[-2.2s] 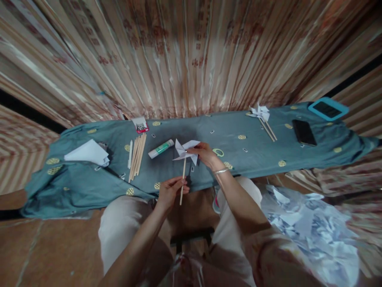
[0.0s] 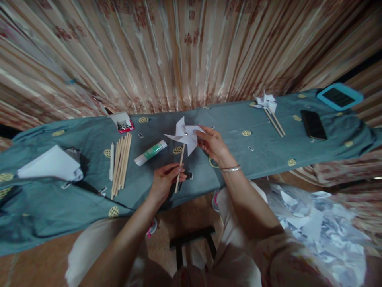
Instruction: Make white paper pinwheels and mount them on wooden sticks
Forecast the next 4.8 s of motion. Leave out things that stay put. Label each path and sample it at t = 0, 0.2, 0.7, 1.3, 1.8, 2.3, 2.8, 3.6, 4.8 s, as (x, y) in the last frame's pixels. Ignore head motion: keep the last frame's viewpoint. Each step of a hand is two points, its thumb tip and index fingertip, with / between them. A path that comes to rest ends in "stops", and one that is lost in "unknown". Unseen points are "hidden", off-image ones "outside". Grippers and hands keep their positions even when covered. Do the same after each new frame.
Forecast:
right hand: (193, 131)/(196, 129) (193, 131)/(195, 130) (190, 136)/(191, 134) (191, 133)/(194, 136) (198, 124)/(195, 132) (196, 132)/(193, 132) (194, 133)/(191, 135) (185, 138)/(188, 143) (195, 132)/(197, 134)

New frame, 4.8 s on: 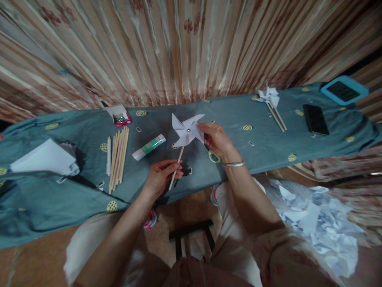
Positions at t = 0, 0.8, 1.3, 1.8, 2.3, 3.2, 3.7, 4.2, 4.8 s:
white paper pinwheel on a wooden stick: (187, 136) (181, 132) (179, 131) (186, 135) (184, 134) (184, 134) (182, 133) (186, 135) (185, 135)
right hand: (194, 125)/(197, 128) (189, 131)/(191, 134) (200, 123)/(201, 133) (195, 125)/(196, 128) (193, 128)/(194, 132) (191, 130)/(191, 134) (193, 126)/(192, 137) (196, 124)/(198, 127) (192, 127)/(196, 130)

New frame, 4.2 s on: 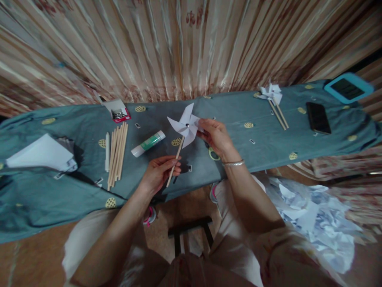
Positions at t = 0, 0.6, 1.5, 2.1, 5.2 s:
white paper pinwheel on a wooden stick: (186, 132) (185, 132) (184, 132) (174, 125) (268, 94)
right hand: (196, 120)/(198, 123) (193, 124)/(197, 126) (187, 129)/(189, 129) (186, 127)/(187, 136) (243, 109)/(247, 108)

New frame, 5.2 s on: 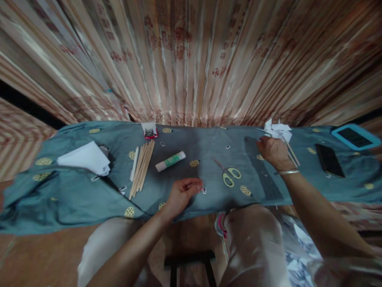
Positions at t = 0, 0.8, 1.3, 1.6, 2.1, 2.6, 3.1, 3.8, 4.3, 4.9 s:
square sheet of white paper: hidden hidden hidden hidden (85, 156) (85, 156) (84, 157) (112, 162) (205, 187) (203, 186)
right hand: (257, 142)/(261, 141) (189, 173)/(186, 168) (190, 174)/(185, 169) (190, 174)/(185, 170) (190, 174)/(185, 169) (190, 174)/(185, 170) (190, 174)/(185, 169) (193, 173)/(189, 168) (208, 178)/(207, 173) (211, 175)/(209, 164)

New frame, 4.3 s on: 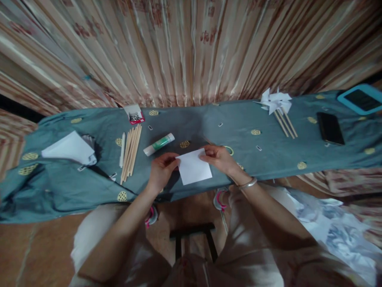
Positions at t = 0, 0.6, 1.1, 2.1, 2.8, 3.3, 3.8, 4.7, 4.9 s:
square sheet of white paper: (194, 167) (194, 166) (195, 166) (196, 165) (196, 166) (195, 166) (193, 162) (188, 156) (187, 157)
left hand: (180, 158)/(177, 157) (187, 172)/(190, 165) (192, 171)/(202, 159) (203, 180)/(203, 159) (203, 181)/(202, 159) (197, 184)/(198, 160) (187, 174)/(191, 171) (176, 156)/(176, 160) (174, 157)/(176, 161)
right hand: (197, 158)/(196, 153) (202, 155)/(199, 145) (202, 156)/(199, 153) (216, 172)/(209, 173) (217, 178)/(208, 179) (209, 170)/(206, 160) (203, 165)/(202, 154) (206, 164)/(199, 148) (200, 171)/(195, 156)

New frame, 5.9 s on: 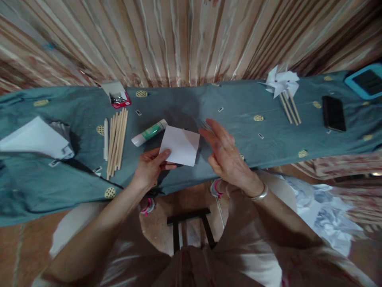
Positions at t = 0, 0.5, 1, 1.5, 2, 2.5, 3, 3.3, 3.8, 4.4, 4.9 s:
square sheet of white paper: (180, 146) (184, 160) (181, 154) (181, 154) (179, 153) (179, 153) (179, 152) (180, 152) (181, 151) (179, 154) (181, 156)
left hand: (172, 149)/(173, 151) (177, 177)/(174, 159) (173, 165)/(174, 163) (171, 162)/(171, 154) (183, 178)/(190, 162) (188, 183)/(187, 162) (188, 184)/(187, 161) (188, 184)/(187, 160) (189, 184)/(187, 159) (167, 189)/(169, 168) (169, 188)/(167, 171)
right hand: (208, 154)/(196, 133) (200, 165)/(193, 167) (193, 155)/(191, 154) (193, 152)/(190, 147) (192, 150)/(188, 146) (192, 149)/(189, 146) (191, 149)/(187, 146) (191, 149)/(187, 146) (184, 155)/(186, 141) (200, 150)/(194, 142) (193, 156)/(192, 153)

